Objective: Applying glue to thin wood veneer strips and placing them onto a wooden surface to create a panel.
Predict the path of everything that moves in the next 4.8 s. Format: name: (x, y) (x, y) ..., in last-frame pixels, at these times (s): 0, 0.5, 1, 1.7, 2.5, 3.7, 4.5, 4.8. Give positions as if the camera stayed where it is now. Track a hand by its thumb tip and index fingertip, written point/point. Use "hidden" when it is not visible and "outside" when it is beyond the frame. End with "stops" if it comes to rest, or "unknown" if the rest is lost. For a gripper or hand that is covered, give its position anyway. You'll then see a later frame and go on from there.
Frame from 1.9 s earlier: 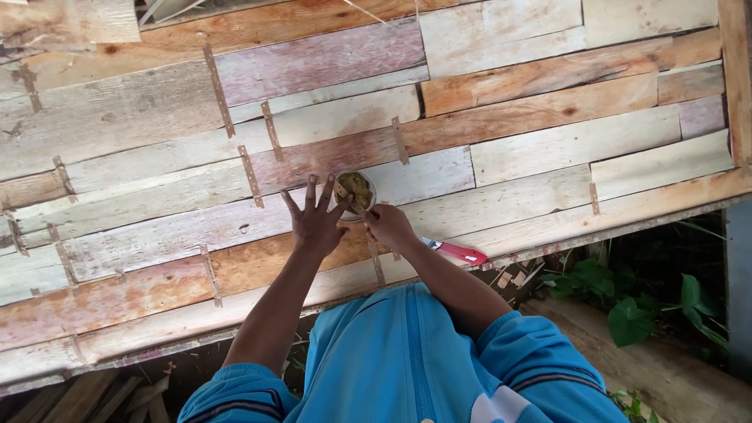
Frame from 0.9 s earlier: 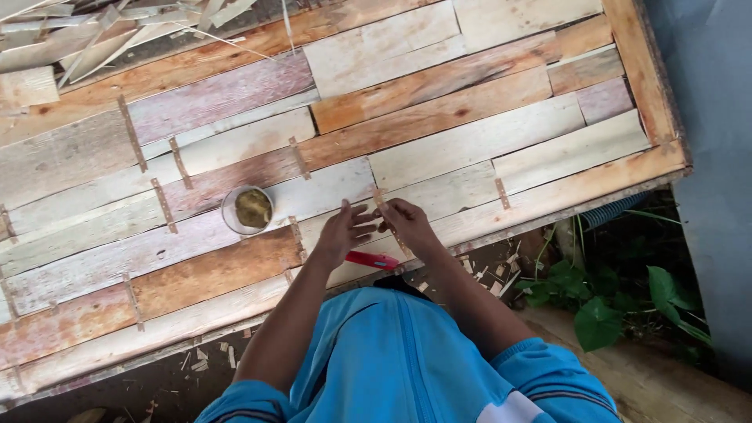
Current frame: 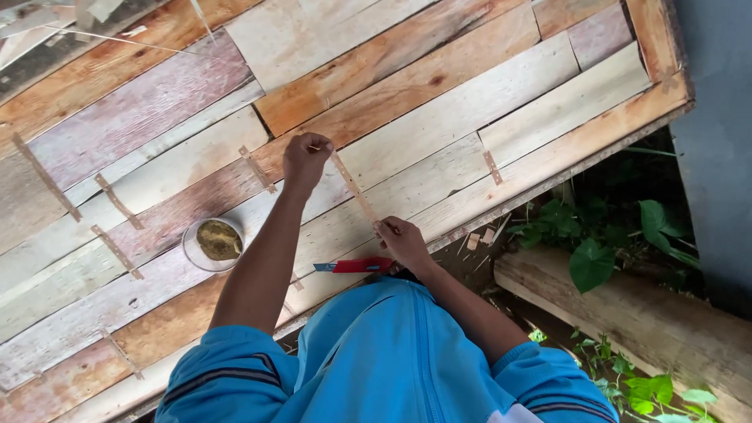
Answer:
brown perforated tape strip: (353, 186) (352, 183) (353, 182) (350, 181) (363, 197) (353, 179) stops
brown perforated tape strip: hidden hidden hidden hidden hidden (426, 215) (402, 216) (399, 214)
left hand: (332, 147)/(330, 144) (333, 141)/(331, 141) (332, 142)/(331, 140) (321, 135)/(321, 135) (362, 144)/(338, 115) (348, 163)/(330, 135) (372, 186)/(344, 148) (366, 178)/(345, 148)
right hand: (376, 221)/(373, 232) (370, 215)/(368, 227) (372, 216)/(370, 226) (371, 215)/(367, 227) (372, 210)/(372, 227) (412, 198)/(416, 199) (390, 206)/(394, 201) (391, 206)/(391, 201)

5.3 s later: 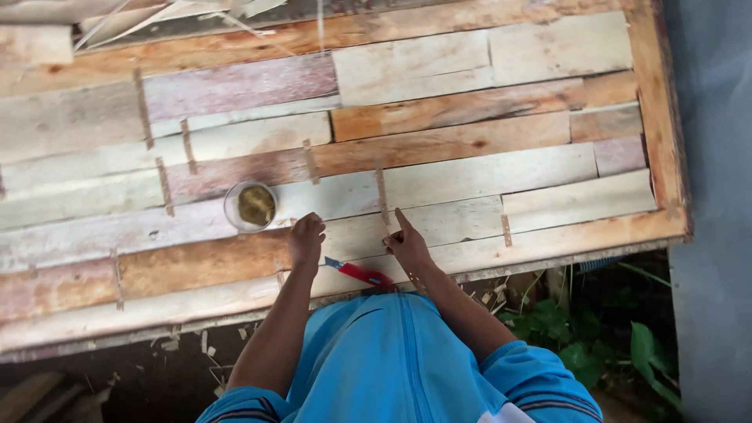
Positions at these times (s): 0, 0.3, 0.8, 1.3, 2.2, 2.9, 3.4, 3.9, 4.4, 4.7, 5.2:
clear plastic cup with brown sponge: (251, 206) (252, 203) (288, 193) (352, 199) stops
brown perforated tape strip: (403, 260) (388, 259) (369, 238) (396, 219) (560, 145) (583, 115) (583, 95) (582, 94) (476, 111) (420, 115) (401, 110)
left hand: (319, 220)/(317, 215) (267, 217)/(277, 224) (300, 213)/(303, 216) (345, 217)/(344, 233) (465, 133)/(441, 100) (468, 120)/(439, 90) (464, 121)/(432, 91) (463, 123)/(434, 95) (340, 129)/(329, 120) (329, 137)/(325, 129) (334, 130)/(332, 122)
right hand: (388, 239)/(398, 212) (372, 238)/(372, 235) (361, 224)/(362, 216) (393, 199)/(395, 200) (564, 129)/(563, 131) (580, 96)/(584, 95) (578, 96)/(583, 95) (576, 98)/(582, 97) (476, 111)/(475, 108) (416, 113)/(415, 113) (399, 115)/(401, 114)

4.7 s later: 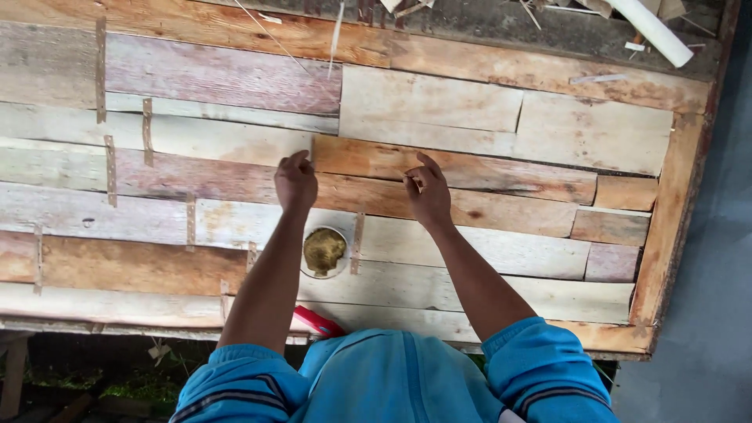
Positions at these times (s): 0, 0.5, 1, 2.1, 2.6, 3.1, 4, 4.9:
brown perforated tape strip: (412, 179) (394, 165) (387, 162) (388, 161) (387, 159) (388, 161) (370, 268) (300, 268)
left hand: (309, 166)/(307, 155) (315, 162)/(315, 152) (316, 162)/(314, 152) (312, 158)/(312, 135) (315, 158)/(317, 132) (314, 156)/(316, 133) (364, 253)/(368, 249) (284, 237)/(283, 235)
right hand: (409, 176)/(408, 175) (391, 169)/(393, 169) (392, 164)/(394, 166) (393, 164)/(397, 166) (392, 164)/(396, 166) (394, 162)/(396, 163) (372, 273)/(380, 251) (310, 297)/(309, 303)

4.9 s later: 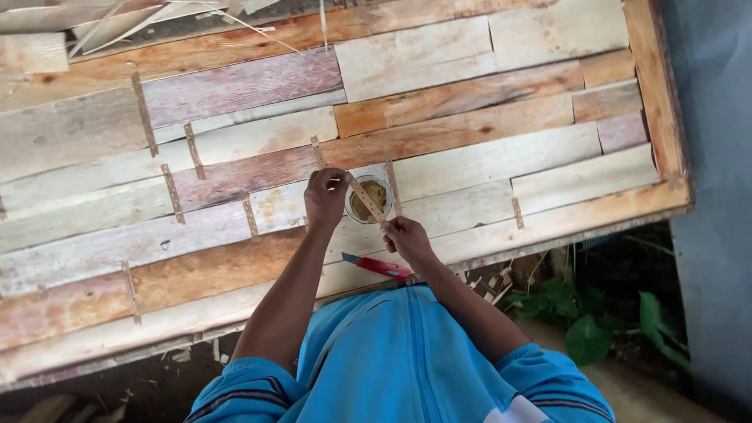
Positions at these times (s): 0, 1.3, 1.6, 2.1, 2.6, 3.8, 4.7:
brown perforated tape strip: (367, 201) (372, 192) (377, 196) (349, 96) (329, 106) (335, 111) (372, 186)
left hand: (346, 177)/(344, 176) (368, 182)/(353, 167) (369, 182)/(356, 164) (309, 123)/(308, 113) (319, 114)/(319, 94) (329, 93)/(316, 91) (361, 159)/(360, 159)
right hand: (382, 222)/(383, 232) (379, 199)/(377, 206) (382, 204)/(382, 214) (351, 98)/(345, 105) (335, 128)/(335, 139) (338, 129)/(335, 132) (379, 195)/(399, 199)

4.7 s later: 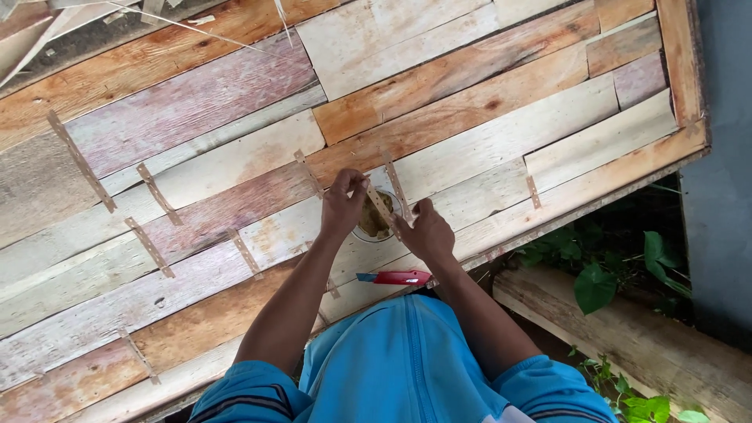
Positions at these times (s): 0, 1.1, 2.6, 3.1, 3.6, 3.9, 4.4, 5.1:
brown perforated tape strip: (382, 208) (310, 117) (315, 119) (315, 118) (314, 116) (312, 116) (330, 153) (334, 152)
left hand: (364, 181)/(363, 180) (305, 111)/(304, 111) (298, 88)/(299, 83) (299, 89)/(297, 82) (295, 85)/(292, 79) (284, 74)/(277, 60) (345, 102)/(322, 67) (347, 106)/(329, 71)
right hand: (392, 219)/(413, 215) (374, 186)/(385, 164) (329, 153)/(334, 156) (328, 152)/(332, 157) (326, 155)/(330, 160) (328, 153)/(332, 159) (332, 149)/(337, 167) (342, 162)/(347, 158)

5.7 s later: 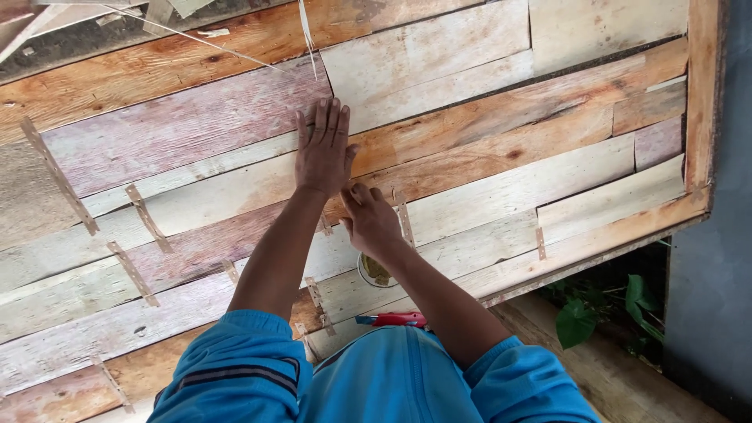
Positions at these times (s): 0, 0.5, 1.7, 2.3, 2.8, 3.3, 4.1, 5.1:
red utility knife: (394, 320) (394, 320) (394, 320) (394, 320) (394, 320) (400, 331) (364, 353) outside
left hand: (360, 144)/(346, 107) (348, 149)/(333, 111) (341, 242)/(343, 215) (347, 312)/(337, 288) (348, 272)/(345, 232) (352, 306)/(351, 276) (341, 356)/(320, 337) outside
right hand: (341, 219)/(340, 189) (358, 216)/(354, 208) (445, 270)/(442, 251) (419, 288)/(415, 280) (428, 293)/(424, 284) (411, 334)/(415, 310) (375, 331)/(366, 321) outside

